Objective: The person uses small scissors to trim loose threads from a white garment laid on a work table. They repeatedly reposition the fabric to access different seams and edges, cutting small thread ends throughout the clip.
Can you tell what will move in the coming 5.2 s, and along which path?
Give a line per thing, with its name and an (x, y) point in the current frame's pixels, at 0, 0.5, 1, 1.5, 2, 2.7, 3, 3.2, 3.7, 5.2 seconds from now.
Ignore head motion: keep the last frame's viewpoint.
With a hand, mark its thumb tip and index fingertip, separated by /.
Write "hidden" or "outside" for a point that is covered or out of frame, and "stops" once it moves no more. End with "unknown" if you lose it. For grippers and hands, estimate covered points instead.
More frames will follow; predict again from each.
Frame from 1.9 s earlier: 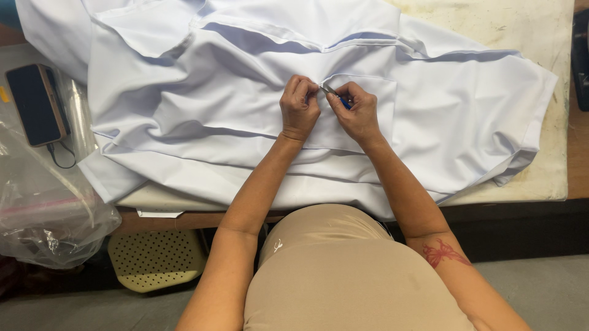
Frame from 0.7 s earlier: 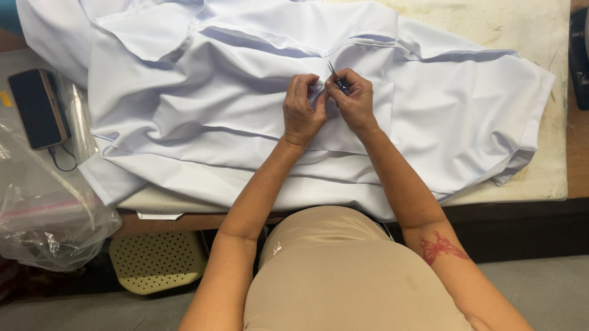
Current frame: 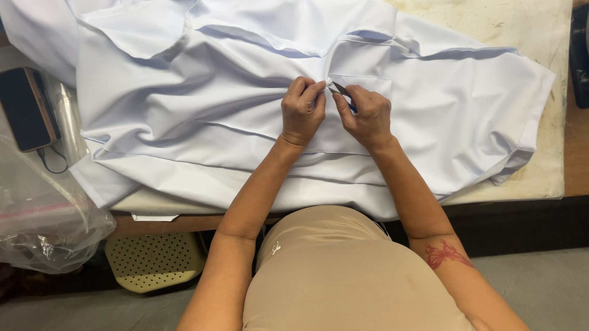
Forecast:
white garment: (276, 106) (274, 108) (274, 107) (275, 106) (275, 106) (273, 107) (273, 107) (271, 105) (260, 104) (253, 90)
blue-handled thread snips: (345, 95) (336, 89) (335, 88) (348, 86) (345, 85) (337, 85) (334, 84) (359, 79) (360, 72) (316, 62)
left hand: (320, 91)/(323, 83) (320, 90)/(322, 83) (319, 90)/(323, 82) (318, 90)/(322, 82) (319, 88)/(321, 84) (321, 88)/(321, 89) (320, 87)/(321, 90) (318, 83)/(316, 77) (297, 130)/(286, 115) (285, 104)/(285, 110)
right hand: (336, 94)/(345, 94) (333, 91)/(344, 99) (333, 90)/(345, 99) (338, 86)/(347, 91) (338, 84)/(346, 91) (331, 86)/(342, 92) (331, 85)/(343, 94) (348, 70)/(351, 81) (345, 65)/(350, 72) (304, 72)/(312, 58)

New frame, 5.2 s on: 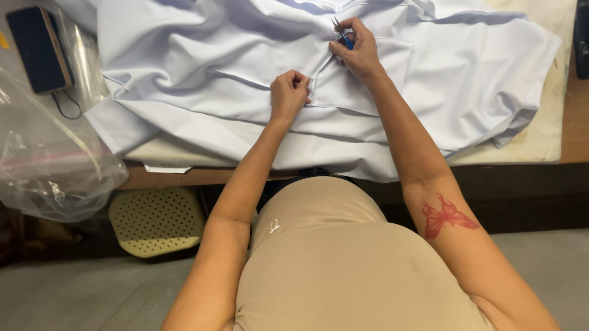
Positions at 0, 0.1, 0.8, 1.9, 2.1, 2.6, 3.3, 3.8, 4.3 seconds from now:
white garment: (276, 63) (276, 62) (261, 70) (269, 74) (269, 74) (261, 71) (262, 78) (255, 84) (256, 86)
blue-handled thread snips: (342, 35) (343, 42) (326, 88) (357, 126) (374, 89) (362, 83) (346, 68) (330, 69) (331, 70)
left hand: (307, 79)/(307, 86) (305, 79)/(307, 84) (286, 87)/(288, 92) (133, 139)/(109, 128) (241, 118)/(231, 97) (285, 51)/(263, 21) (314, 59)/(316, 55) (315, 66)/(317, 65) (316, 69)/(319, 67)
right hand: (329, 45)/(338, 30) (332, 46)/(341, 36) (325, 78)/(318, 89) (347, 108)/(343, 119) (370, 77)/(363, 83) (368, 76)/(357, 83) (338, 75)/(345, 67) (324, 72)/(333, 67) (323, 72)/(330, 67)

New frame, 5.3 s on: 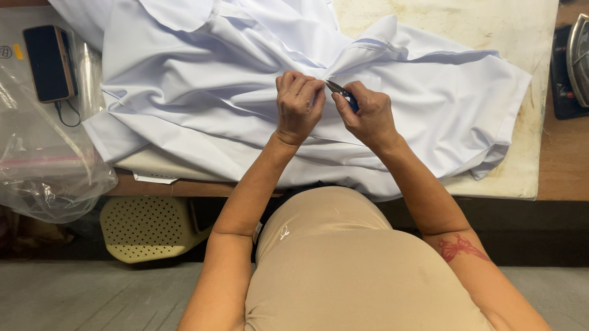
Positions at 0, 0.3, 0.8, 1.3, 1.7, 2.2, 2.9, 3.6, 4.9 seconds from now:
white garment: (265, 96) (263, 92) (307, 91) (313, 83) (282, 55) (282, 66) (295, 81) (318, 81) (319, 96)
blue-handled thread snips: (342, 92) (361, 87) (482, 170) (508, 154) (554, 104) (447, 94) (457, 107) (492, 131) (532, 125)
left hand: (322, 89)/(323, 84) (308, 82)/(306, 71) (300, 92)/(292, 56) (277, 61)/(271, 56) outside (341, 135)/(352, 100) (406, 88)/(412, 99) (417, 111)/(435, 102) (402, 166)/(450, 170)
right hand: (334, 94)/(344, 95) (358, 88)/(365, 92) (503, 153)/(491, 152) (494, 153)/(500, 154) (540, 92)/(539, 94) (430, 90)/(441, 95) (449, 111)/(431, 105) (458, 113)/(462, 112) (504, 124)/(493, 135)

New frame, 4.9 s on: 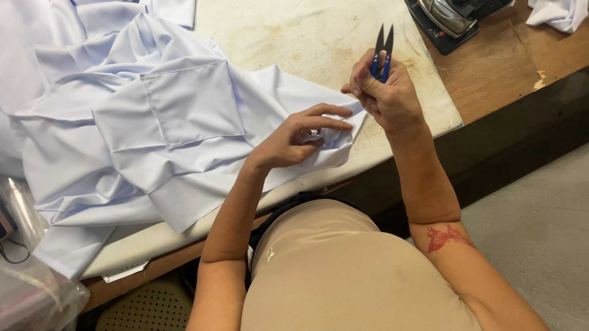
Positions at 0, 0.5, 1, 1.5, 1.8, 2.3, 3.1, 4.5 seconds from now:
white garment: (179, 138) (184, 133) (178, 133) (178, 144) (185, 145) (160, 138) (142, 169) (140, 147)
blue-handled thread snips: (382, 57) (370, 85) (345, 117) (348, 124) (378, 76) (326, 65) (242, 84) (315, 62)
left hand: (311, 148)/(347, 130) (307, 143)/(337, 101) (308, 149)/(344, 108) (319, 139)/(330, 86) (255, 103)/(225, 68) (206, 124)/(208, 119) (224, 144)/(206, 136) (289, 126)/(258, 114)
right hand: (359, 69)/(361, 82) (377, 88)/(361, 98) (351, 115)/(354, 128) (340, 124)/(340, 115) (356, 78)/(361, 81) (308, 70)/(313, 74) (238, 85)/(221, 73) (285, 90)/(279, 60)

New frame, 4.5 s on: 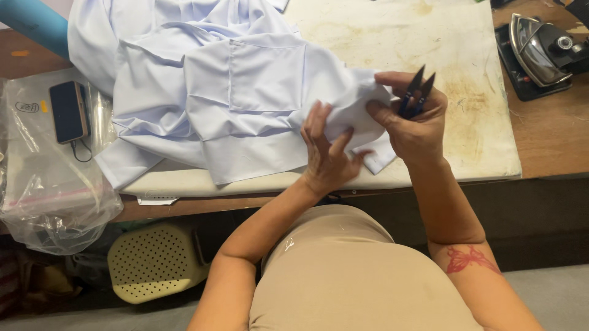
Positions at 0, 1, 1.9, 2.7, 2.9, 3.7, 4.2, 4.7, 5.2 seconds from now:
white garment: (239, 110) (260, 73) (231, 91) (249, 62) (264, 68) (257, 78) (258, 78) stops
blue-handled thread snips: (416, 94) hidden (366, 106) (443, 96) (487, 90) (405, 92) (409, 111) (405, 110) (393, 111)
left hand: (362, 140)/(350, 119) (208, 39)/(219, 31) (326, 130)/(334, 123) (347, 82)/(349, 82) (381, 92)/(376, 79) (368, 97)/(362, 87) (360, 94)/(361, 96) (363, 100)/(365, 84) (360, 99)/(362, 83)
right hand: (377, 108)/(385, 82) (421, 23)/(407, 7) (353, 109)/(353, 110) outside (466, 72)/(469, 67) (387, 98)/(389, 94) (388, 107)/(385, 110) (399, 114)/(395, 120) (383, 105)/(385, 115)

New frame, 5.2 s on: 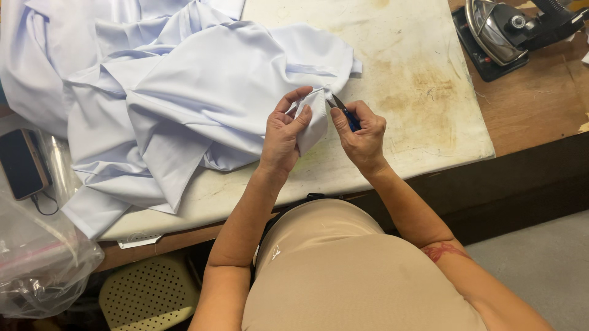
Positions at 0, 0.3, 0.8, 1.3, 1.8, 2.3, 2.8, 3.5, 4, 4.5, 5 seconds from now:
blue-handled thread snips: (345, 112) (343, 111) (349, 101) (344, 96) (396, 68) (341, 107) (339, 105) (334, 102) (352, 98) (334, 108) (348, 85)
left hand: (310, 107)/(310, 90) (309, 107)/(308, 89) (323, 114)/(314, 91) (321, 117)/(318, 99) (321, 120)/(319, 104) (321, 122)/(319, 105) (321, 123)/(320, 104) (317, 120)/(307, 95) (319, 123)/(299, 87) (314, 120)/(310, 94) (320, 126)/(309, 92)
right hand: (334, 109)/(339, 117) (334, 110)/(337, 119) (325, 100)/(331, 89) (346, 97)/(345, 104) (374, 71)/(373, 80) (344, 110)/(346, 117) (340, 107)/(343, 115) (327, 100)/(332, 97) (337, 99)/(340, 104) (330, 106)/(336, 116) (340, 91)/(335, 99)

